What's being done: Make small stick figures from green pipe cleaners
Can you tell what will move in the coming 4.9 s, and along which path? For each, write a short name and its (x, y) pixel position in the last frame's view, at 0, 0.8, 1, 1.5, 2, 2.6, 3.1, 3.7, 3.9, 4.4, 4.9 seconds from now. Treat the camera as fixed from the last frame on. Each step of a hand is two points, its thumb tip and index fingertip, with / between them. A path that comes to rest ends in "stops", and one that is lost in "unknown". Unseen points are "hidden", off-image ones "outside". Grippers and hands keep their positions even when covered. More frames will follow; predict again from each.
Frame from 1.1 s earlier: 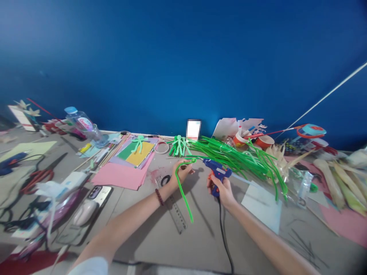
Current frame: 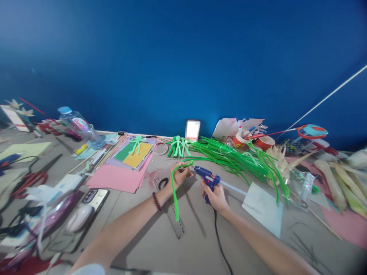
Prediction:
blue hot glue gun: (209, 177) (209, 177) (209, 177) (209, 177) (210, 178) (210, 178) (209, 178) (209, 178) (209, 178) (210, 178) (216, 174)
right hand: (202, 182)/(203, 189) (202, 181)/(203, 191) (202, 181)/(204, 192) (202, 183)/(204, 191) (202, 182)/(202, 187) (202, 183)/(204, 190) (202, 182)/(203, 190) (202, 183)/(203, 192) (202, 183)/(203, 190) (202, 182)/(203, 189) (210, 176)/(208, 182)

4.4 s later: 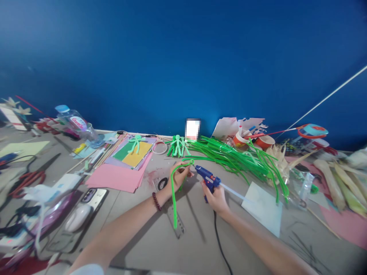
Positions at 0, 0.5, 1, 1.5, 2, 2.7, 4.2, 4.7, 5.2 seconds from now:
green pipe cleaner figure: (185, 165) (186, 167) (185, 166) (183, 164) (183, 164) (184, 165) (185, 167) (192, 173) (196, 173)
blue hot glue gun: (209, 178) (216, 173) (228, 178) (262, 204) (271, 207) (268, 208) (260, 212) stops
left hand: (192, 166)/(190, 167) (192, 169)/(191, 170) (191, 168)/(190, 168) (189, 165)/(188, 165) (190, 166)/(189, 165) (190, 167)/(189, 166) (190, 169)/(190, 169) (193, 173)/(194, 171) (193, 175)/(196, 171)
right hand: (202, 182)/(202, 189) (210, 176)/(208, 182) (228, 179)/(219, 185) (260, 200)/(251, 209) (274, 208)/(268, 218) (268, 209)/(270, 228) (223, 186)/(225, 191) (192, 177)/(193, 184) (192, 177)/(197, 179)

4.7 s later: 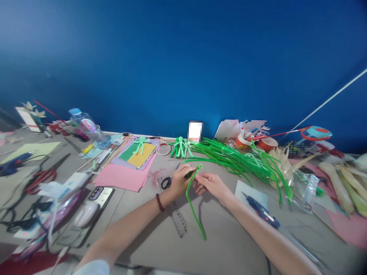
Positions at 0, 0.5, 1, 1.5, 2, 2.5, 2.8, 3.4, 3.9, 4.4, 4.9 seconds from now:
green pipe cleaner figure: (195, 173) (199, 174) (199, 172) (196, 173) (197, 173) (198, 173) (198, 174) (199, 176) (197, 176) (196, 177) (199, 179)
left hand: (196, 173)/(197, 171) (196, 176)/(199, 171) (196, 171)/(198, 172) (201, 169)/(199, 175) (202, 171)/(201, 174) (201, 170)/(198, 178) (202, 172)/(199, 178) (204, 172)/(202, 177) (203, 172)/(201, 179) (201, 173)/(201, 177) (201, 178)/(202, 182)
right hand: (195, 176)/(196, 184) (196, 177)/(200, 179) (198, 176)/(200, 176) (201, 172)/(203, 174) (201, 172)/(203, 174) (200, 173)/(201, 172) (201, 173)/(199, 171) (202, 172)/(202, 172) stops

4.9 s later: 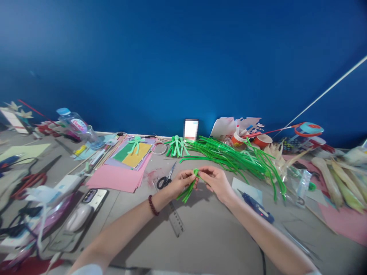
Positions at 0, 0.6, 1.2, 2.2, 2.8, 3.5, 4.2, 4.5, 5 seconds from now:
green pipe cleaner figure: (194, 178) (192, 170) (192, 174) (187, 181) (189, 169) (185, 164) (188, 166) (185, 164) (180, 165)
left hand: (196, 177)/(197, 181) (189, 170)/(193, 172) (189, 175)/(195, 175) (192, 179)/(196, 180) (187, 169)/(189, 175) (184, 166)/(184, 171) (187, 168)/(188, 174) (184, 165)/(184, 171) (183, 160)/(182, 165)
right hand: (198, 172)/(197, 172) (200, 172)/(199, 173) (198, 177)/(195, 176) (199, 177)/(193, 178) (239, 206)/(244, 186) (266, 229)/(269, 208) (238, 174)/(232, 163) (196, 133)/(191, 131) (182, 161)/(185, 160)

